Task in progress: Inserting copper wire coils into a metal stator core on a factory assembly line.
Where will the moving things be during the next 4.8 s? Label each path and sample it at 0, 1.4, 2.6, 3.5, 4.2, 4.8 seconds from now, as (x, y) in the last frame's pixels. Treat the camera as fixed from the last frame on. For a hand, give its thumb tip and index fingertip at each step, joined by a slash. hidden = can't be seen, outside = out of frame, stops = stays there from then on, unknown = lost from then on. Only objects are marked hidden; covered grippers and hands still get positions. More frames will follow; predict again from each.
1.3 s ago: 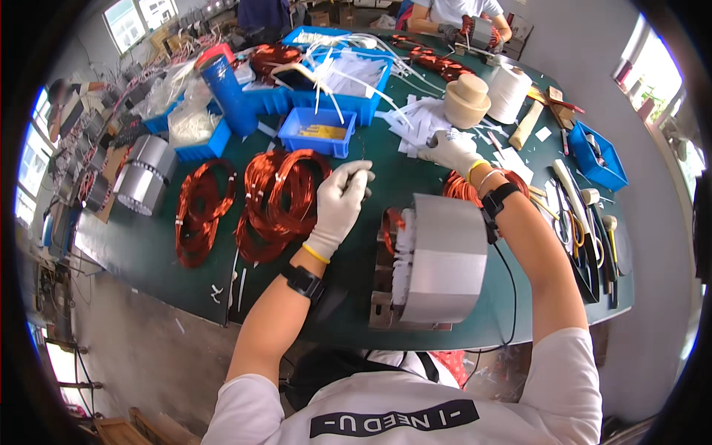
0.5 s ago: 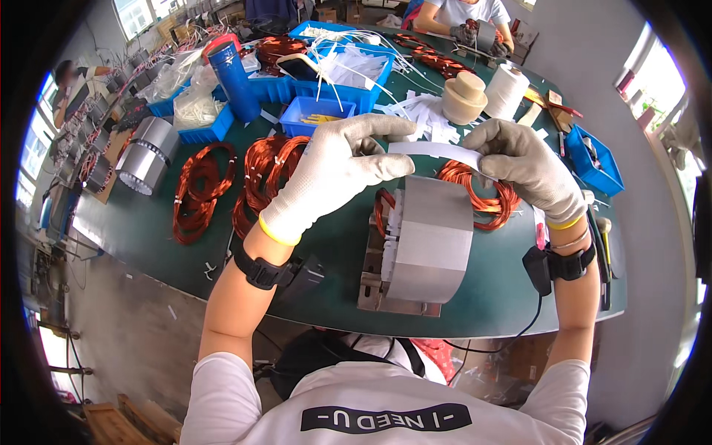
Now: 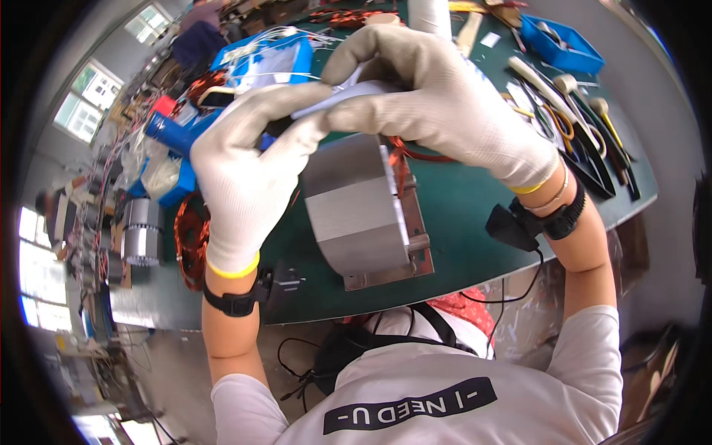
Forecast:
white insulation paper strip: (343, 97) (427, 160) (427, 157) hidden hidden (429, 183)
left hand: (326, 117)/(319, 93) (362, 201)/(360, 205) (364, 247)/(361, 250) (346, 216)/(346, 224) (320, 217)/(316, 205) (358, 269)/(357, 251)
right hand: (330, 122)/(332, 90) (412, 213)/(407, 198) (413, 212)/(410, 202) (421, 207)/(418, 197) (457, 216)/(441, 197) (401, 264)/(405, 199)

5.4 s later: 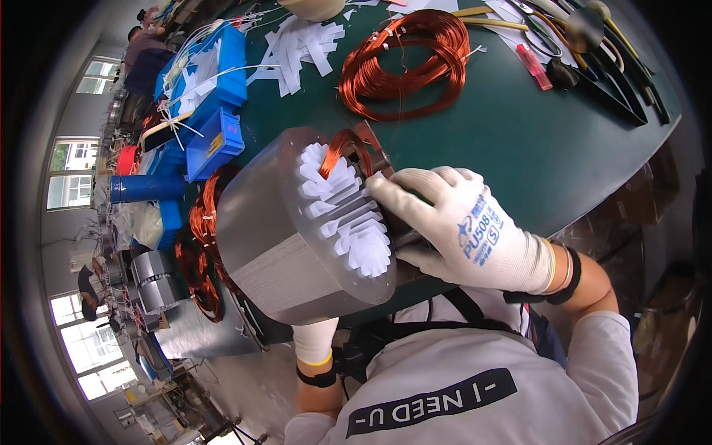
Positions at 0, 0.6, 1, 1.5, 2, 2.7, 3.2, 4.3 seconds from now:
copper wire coil: (404, 63) (404, 63) (404, 63) (407, 11) outside hidden outside outside
left hand: (374, 221)/(368, 201) (305, 243)/(296, 225) (216, 305)/(209, 273) (192, 359)/(88, 252) unknown
right hand: (409, 247)/(382, 181) (397, 185)/(386, 179) (437, 1)/outside (445, 41)/(445, 35) unknown

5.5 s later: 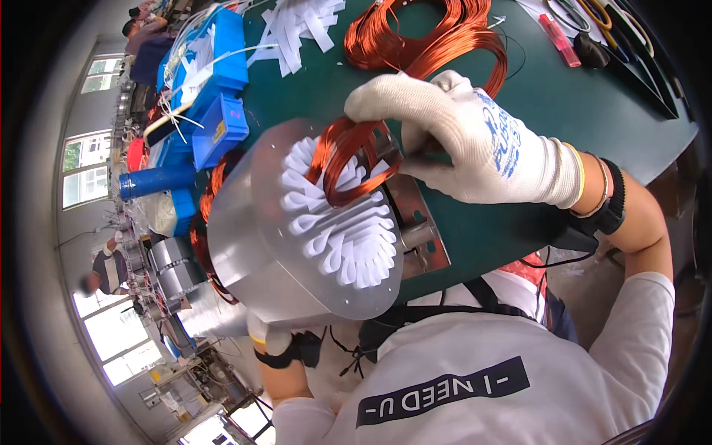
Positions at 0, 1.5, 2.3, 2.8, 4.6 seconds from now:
copper wire coil: (362, 158) (408, 131) (337, 138) (339, 141) (373, 140)
right hand: (409, 160)/(358, 122) (463, 212)/(411, 218) (368, 195)/(342, 183) (364, 191)/(321, 174) (358, 125)/(364, 105)

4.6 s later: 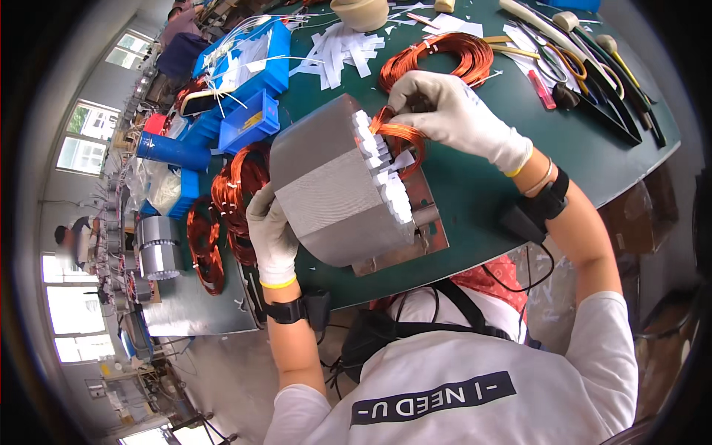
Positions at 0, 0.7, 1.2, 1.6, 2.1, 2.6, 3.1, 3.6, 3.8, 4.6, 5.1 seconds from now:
copper wire coil: (397, 145) (410, 151) (330, 185) (331, 182) (404, 147) (396, 150) (394, 134) (313, 184) (319, 175) (326, 174) (330, 173)
left hand: (275, 196)/(283, 176) (275, 212)/(283, 191) (289, 209)/(291, 192) (299, 206)/(299, 197) (274, 195)/(277, 192) (279, 198)/(275, 181) (279, 192)/(280, 177) (254, 161)/(291, 133) (259, 132)/(316, 120) (281, 107)/(348, 84) (286, 147)/(289, 127)
right hand: (393, 125)/(398, 114) (427, 161)/(435, 158) (439, 158)/(427, 141) (432, 150)/(420, 130) (417, 127)/(413, 123) (416, 122)/(420, 118) (413, 147)/(416, 134) (410, 82)/(396, 86) (387, 68)/(376, 97) (344, 78)/(316, 108) (365, 52)/(355, 46)

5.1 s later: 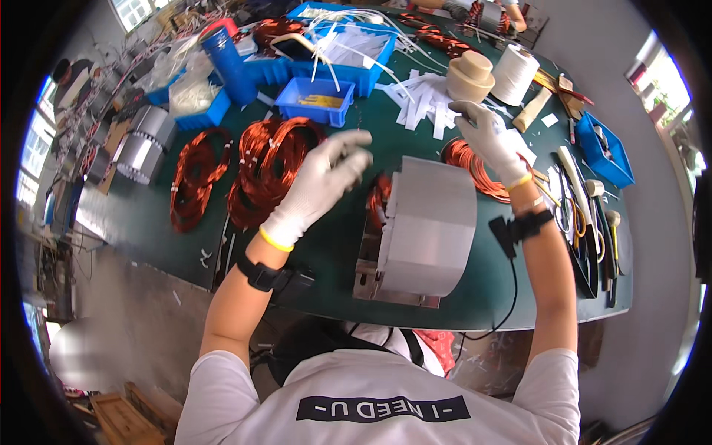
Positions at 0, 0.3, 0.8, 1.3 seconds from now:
white insulation paper strip: hidden (439, 125) (536, 247) (428, 356)
left hand: (364, 157)/(368, 140) (378, 203)/(383, 181) (338, 281)/(342, 244) (387, 374)/(402, 348)
right hand: (454, 124)/(448, 112) (440, 138)/(433, 125) (516, 237)/(527, 221) (426, 379)/(433, 347)

